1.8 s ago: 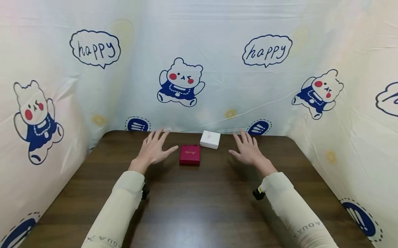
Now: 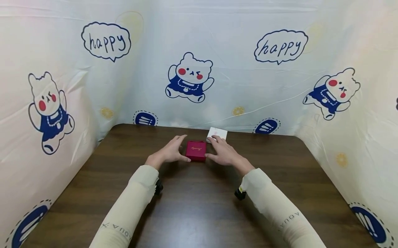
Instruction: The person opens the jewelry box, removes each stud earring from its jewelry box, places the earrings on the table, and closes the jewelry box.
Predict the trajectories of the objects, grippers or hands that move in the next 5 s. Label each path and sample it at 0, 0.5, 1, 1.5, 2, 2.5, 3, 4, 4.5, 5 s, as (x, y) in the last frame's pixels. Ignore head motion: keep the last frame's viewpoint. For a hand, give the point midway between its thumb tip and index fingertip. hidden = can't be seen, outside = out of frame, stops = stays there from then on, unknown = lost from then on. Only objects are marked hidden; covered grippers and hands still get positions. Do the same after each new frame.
red jewelry box lid: (197, 149) (197, 149) (196, 148) (196, 150) (198, 150) (203, 152) (210, 157) (214, 164) stops
red jewelry box base: (196, 157) (196, 157) (195, 155) (195, 157) (198, 158) (203, 159) (209, 165) (214, 172) stops
left hand: (183, 147) (184, 149) (186, 149) (184, 150) (186, 152) (190, 153) (195, 159) (201, 164) stops
right hand: (200, 146) (194, 148) (192, 150) (192, 151) (195, 151) (200, 153) (207, 158) (211, 165) (208, 166) (206, 166)

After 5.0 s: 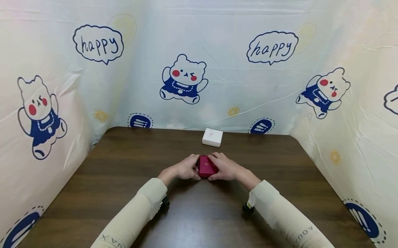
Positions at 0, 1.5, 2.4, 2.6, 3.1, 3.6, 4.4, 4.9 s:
red jewelry box lid: (209, 165) (208, 164) (209, 163) (210, 162) (214, 161) (218, 162) (228, 160) (232, 156)
right hand: (202, 167) (201, 167) (201, 166) (202, 165) (206, 164) (211, 165) (222, 163) (226, 160)

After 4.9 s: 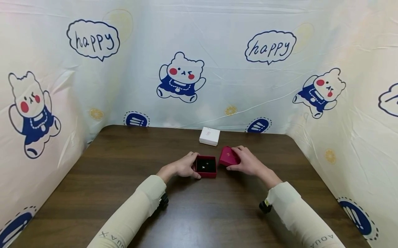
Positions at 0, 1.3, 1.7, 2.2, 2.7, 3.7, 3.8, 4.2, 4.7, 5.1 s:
red jewelry box lid: (229, 156) (241, 156) stops
right hand: (224, 159) (235, 159) (234, 159) (228, 159) (219, 158) (203, 163) stops

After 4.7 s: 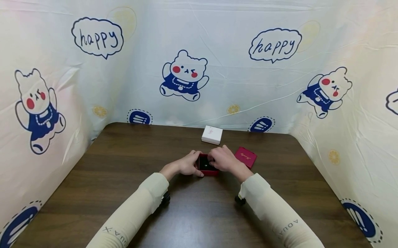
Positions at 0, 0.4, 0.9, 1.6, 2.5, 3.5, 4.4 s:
small stud earring: (210, 162) (209, 161) hidden hidden hidden (209, 183) (211, 183)
right hand: (204, 164) (204, 163) (204, 162) (205, 165) (208, 168) (203, 185) (206, 172)

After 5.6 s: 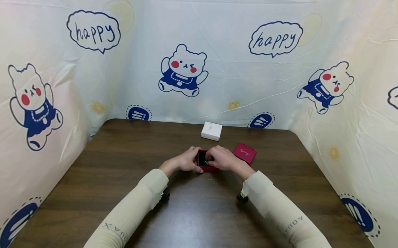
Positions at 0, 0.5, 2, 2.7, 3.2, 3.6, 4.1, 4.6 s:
small stud earring: (206, 162) hidden hidden hidden (211, 171) (210, 177) (209, 181) (209, 182)
right hand: (200, 163) (200, 163) (205, 164) (207, 165) (207, 173) (206, 179) (206, 183) (208, 177)

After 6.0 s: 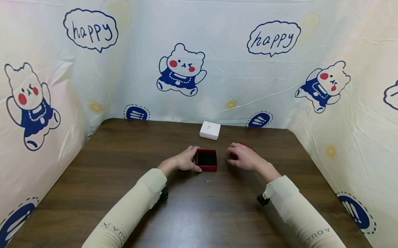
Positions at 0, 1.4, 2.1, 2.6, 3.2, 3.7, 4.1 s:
red jewelry box lid: (244, 149) (241, 151) (236, 151) (231, 150) (228, 151) (221, 152) (217, 154)
right hand: (221, 158) (236, 152) (232, 152) (225, 152) (222, 153) (216, 155) (212, 156)

